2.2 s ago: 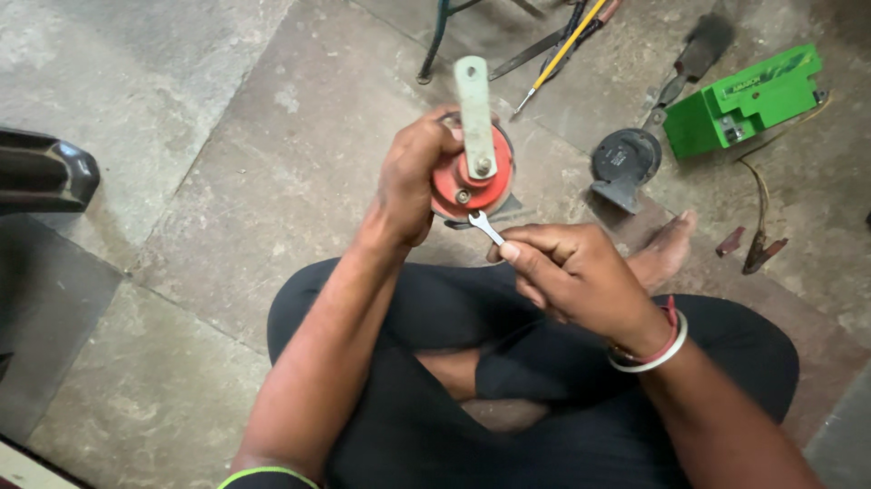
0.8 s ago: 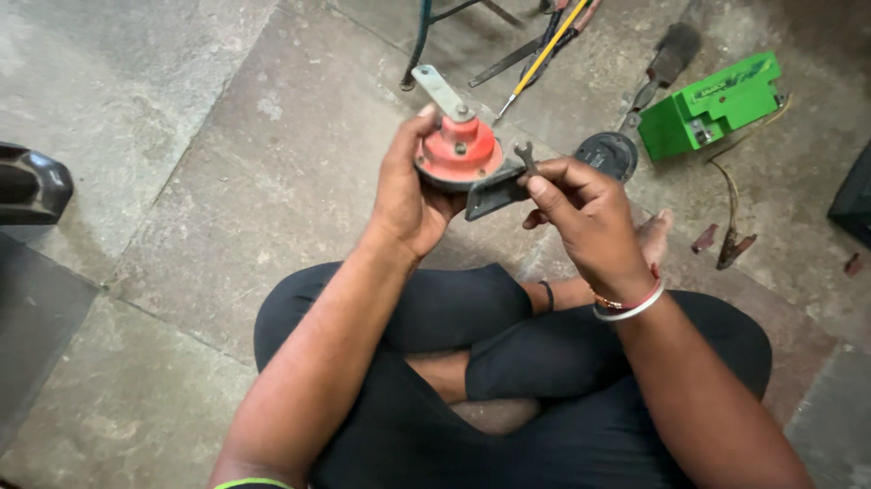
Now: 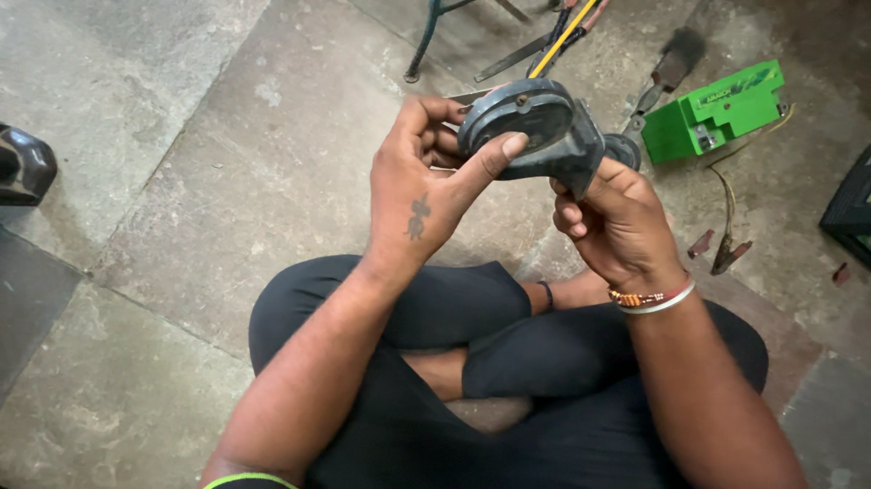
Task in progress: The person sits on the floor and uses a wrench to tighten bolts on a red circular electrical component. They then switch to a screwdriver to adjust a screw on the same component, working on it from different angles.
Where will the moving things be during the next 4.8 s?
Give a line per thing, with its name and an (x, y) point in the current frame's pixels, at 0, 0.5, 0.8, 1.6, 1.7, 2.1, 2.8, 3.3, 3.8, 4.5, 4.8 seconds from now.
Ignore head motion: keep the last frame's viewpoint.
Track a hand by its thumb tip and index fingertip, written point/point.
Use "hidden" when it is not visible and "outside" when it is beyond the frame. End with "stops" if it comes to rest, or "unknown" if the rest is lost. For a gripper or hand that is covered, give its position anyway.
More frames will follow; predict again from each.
red and black horn with metal bracket: (524, 130) (502, 147) (502, 181) (549, 179) (551, 179) (553, 174) (566, 197) (550, 198) (440, 120) (456, 113) (454, 99)
small silver wrench: (566, 157) (584, 149) (566, 165) (592, 177) (595, 176) (594, 179) (626, 166) (611, 142) (405, 35) (419, 28) (424, 9)
long yellow screwdriver with green handle: (565, 37) (565, 37) (565, 37) (565, 37) (565, 37) (565, 37) (565, 37) (565, 37) (567, 21) (557, 189) (544, 192)
left hand: (517, 140)/(470, 117) (512, 179)/(468, 123) (501, 203)/(485, 151) (526, 173)/(556, 149) (531, 175)/(558, 150) (536, 175)/(565, 156) (547, 213)/(579, 172) (534, 215)/(556, 168) (443, 114)/(428, 90) (458, 109)/(445, 84) (455, 107)/(432, 71)
right hand: (585, 168)/(568, 172) (581, 176)/(574, 167) (566, 188)/(556, 179) (606, 194)/(609, 167) (607, 192)/(612, 165) (604, 194)/(606, 174) (627, 163)/(618, 161) (633, 139)/(593, 158) (527, 90)/(518, 69) (589, 172)/(582, 169) (500, 231)/(495, 222)

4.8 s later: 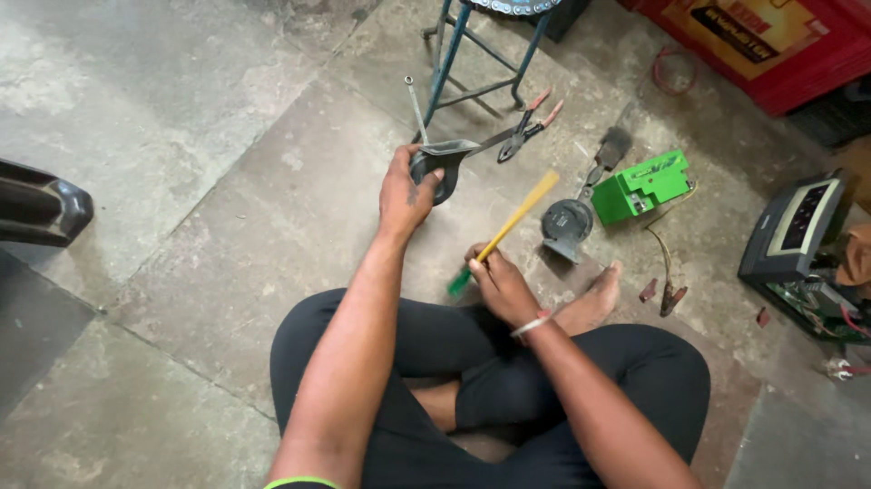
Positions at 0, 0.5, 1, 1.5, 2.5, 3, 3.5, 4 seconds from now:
red and black horn with metal bracket: (437, 168) (431, 165) (430, 179) (427, 196) (420, 219) (420, 218) (420, 220) (416, 225)
small silver wrench: (416, 111) (414, 110) (430, 131) (426, 153) (426, 173) (423, 174) (410, 168) (410, 175)
long yellow screwdriver with green handle: (506, 230) (498, 250) (506, 242) (498, 254) (522, 247) (506, 246) stops
left hand: (438, 173)/(421, 150) (431, 171)/(412, 143) (432, 188)/(420, 163) (425, 203)/(414, 179) (418, 215)/(412, 197) (417, 216)/(409, 198) (415, 214)/(408, 193) (414, 221)/(407, 198)
right hand: (475, 265)/(471, 260) (524, 307)/(523, 268) (543, 288)/(538, 260) (532, 289)/(526, 268) (548, 281)/(541, 251) (532, 266)/(523, 274) (542, 279)/(544, 268) (533, 259)/(524, 247)

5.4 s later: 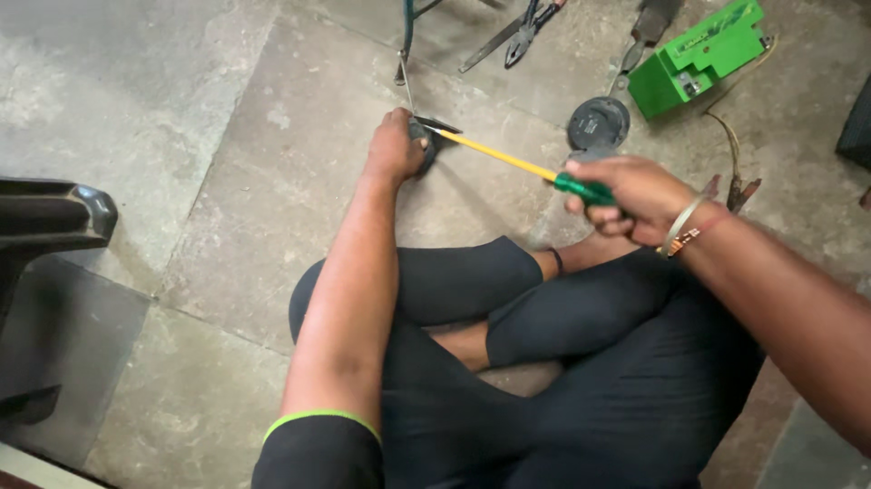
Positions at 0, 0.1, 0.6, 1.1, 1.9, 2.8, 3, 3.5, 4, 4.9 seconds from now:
red and black horn with metal bracket: (423, 143) (422, 142) (429, 138) (446, 126) (448, 114) (452, 133) (453, 136) (456, 129) (461, 110) (454, 96)
small silver wrench: (407, 84) (403, 84) (415, 81) (436, 65) (451, 59) (453, 75) (446, 76) (447, 70) (454, 52) (438, 38)
long yellow screwdriver with green handle: (520, 164) (516, 170) (524, 176) (539, 165) (537, 177) (548, 191) (549, 186) (553, 191) (552, 190) (549, 178)
left hand: (421, 142)/(407, 115) (417, 142)/(405, 114) (424, 141)/(413, 113) (444, 124)/(429, 98) (444, 119)/(437, 94) (449, 129)/(439, 103) (451, 131)/(441, 104) (454, 131)/(446, 101) (458, 115)/(451, 80) (451, 105)/(442, 68)
right hand: (564, 168)/(553, 158) (557, 184)/(550, 168) (568, 205)/(570, 179) (569, 206)/(573, 194) (583, 195)/(576, 191) (603, 219)/(594, 196) (600, 242)/(590, 203) (599, 249)/(596, 212) (590, 255)/(598, 213) (621, 228)/(595, 210)

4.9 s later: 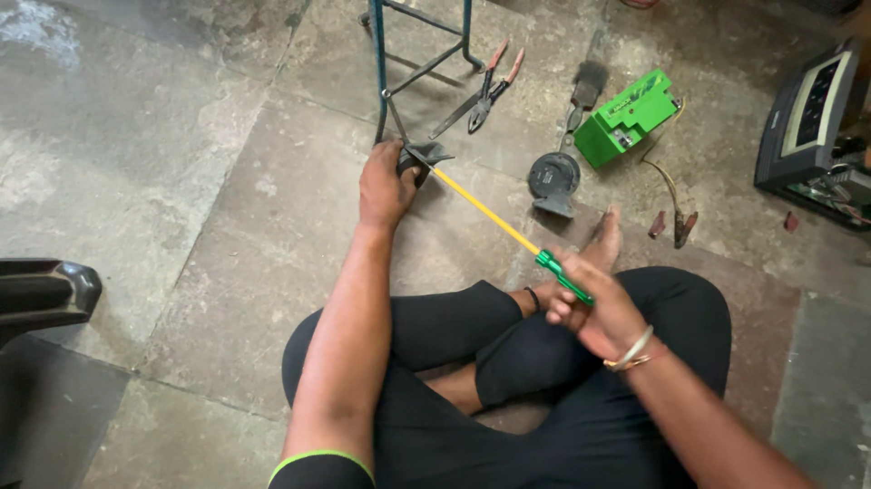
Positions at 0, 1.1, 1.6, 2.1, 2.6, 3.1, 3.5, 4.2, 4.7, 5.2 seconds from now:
red and black horn with metal bracket: (415, 164) (406, 163) (404, 161) (401, 174) (397, 188) (398, 194) (399, 196) (401, 203) (399, 205) (404, 210)
small silver wrench: (396, 120) (381, 131) (384, 122) (381, 133) (384, 148) (383, 154) (383, 155) (384, 156) (407, 166) (405, 168)
long yellow screwdriver with green handle: (504, 225) (489, 223) (483, 220) (481, 223) (485, 239) (485, 223) (491, 219) (497, 214) (509, 233) (521, 245)
left hand: (413, 172)/(402, 143) (403, 172)/(393, 146) (402, 171)/(390, 143) (396, 180)/(384, 154) (393, 192)/(383, 168) (394, 197)/(385, 174) (397, 200)/(386, 177) (404, 206)/(389, 184) (403, 206)/(387, 182) (408, 217)/(395, 197)
right hand: (571, 262)/(548, 249) (544, 273)/(540, 240) (539, 273)/(535, 239) (530, 252)/(521, 237) (484, 234)/(488, 249) (486, 233)/(499, 238) (481, 234)/(495, 232) (477, 219)/(484, 221) (501, 248)/(505, 238) (514, 237)/(513, 238)

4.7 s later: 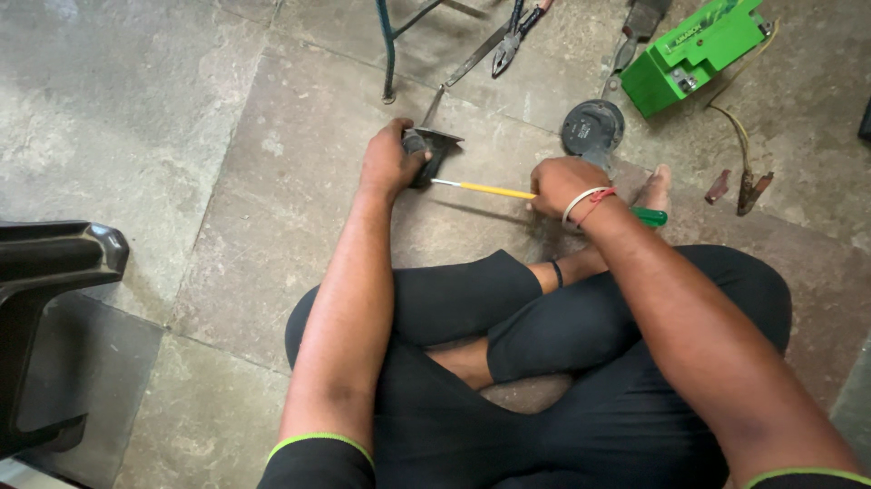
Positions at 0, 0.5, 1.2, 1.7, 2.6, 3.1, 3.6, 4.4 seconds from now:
red and black horn with metal bracket: (423, 153) (427, 160) (426, 163) (472, 137) (378, 101) (482, 139) (417, 94) (343, 29)
small silver wrench: (433, 107) (429, 111) (428, 105) (433, 101) (420, 80) (420, 80) (420, 80) (430, 80)
long yellow screwdriver with green handle: (542, 200) (556, 210) (551, 203) stops
left hand: (427, 155)/(409, 126) (431, 168)/(418, 145) (437, 166)/(416, 142) (459, 141)/(460, 104) (391, 109)/(364, 93) (472, 150)/(470, 118) (442, 98)/(428, 81) (379, 55)/(313, 8)
right hand: (535, 209)/(541, 197) (552, 195)/(551, 195) (474, 180)/(473, 160) (516, 114)/(471, 115) (470, 114)/(456, 118) (522, 70)/(474, 69) (453, 104)/(441, 85) (432, 98)/(456, 101)

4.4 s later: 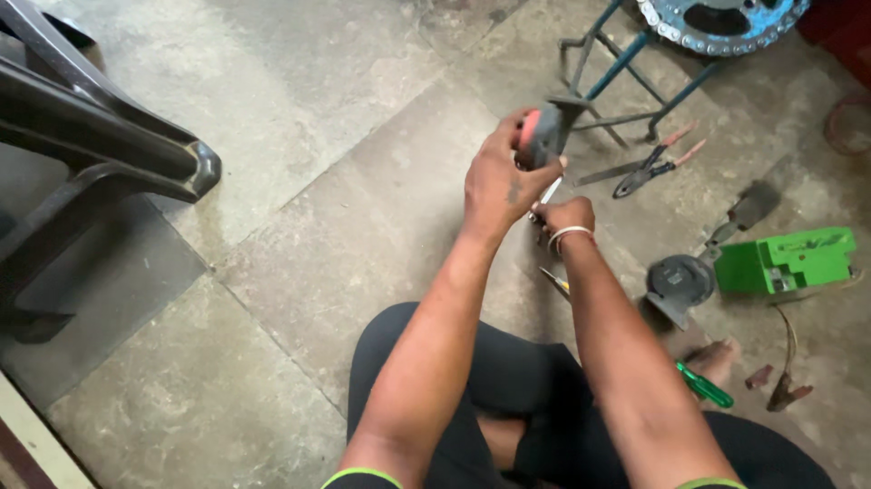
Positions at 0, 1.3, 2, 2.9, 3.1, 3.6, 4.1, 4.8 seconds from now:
red and black horn with metal bracket: (542, 136) (552, 201) (562, 235) (569, 240) (573, 243) (571, 248) (575, 232) (580, 247)
small silver wrench: (548, 193) (634, 196) (608, 229) (604, 219) (605, 220) (600, 218) (580, 188) (596, 197)
long yellow screwdriver with green handle: (640, 340) (640, 340) (640, 340) (640, 340) (640, 340) (640, 340) (646, 349) (694, 349)
left hand: (559, 166)/(527, 111) (534, 222)/(543, 179) (547, 238)/(560, 217) (563, 241)/(571, 224) (566, 243)/(576, 225) (566, 250)/(569, 229) (581, 233)/(562, 203) (583, 248)/(566, 222)
right hand: (532, 204)/(548, 215) (607, 212)/(610, 207) (588, 234)/(585, 227) (588, 228)/(590, 225) (590, 228)/(593, 226) (593, 232)/(597, 225) (643, 349)/(642, 346) (679, 409)/(688, 371)

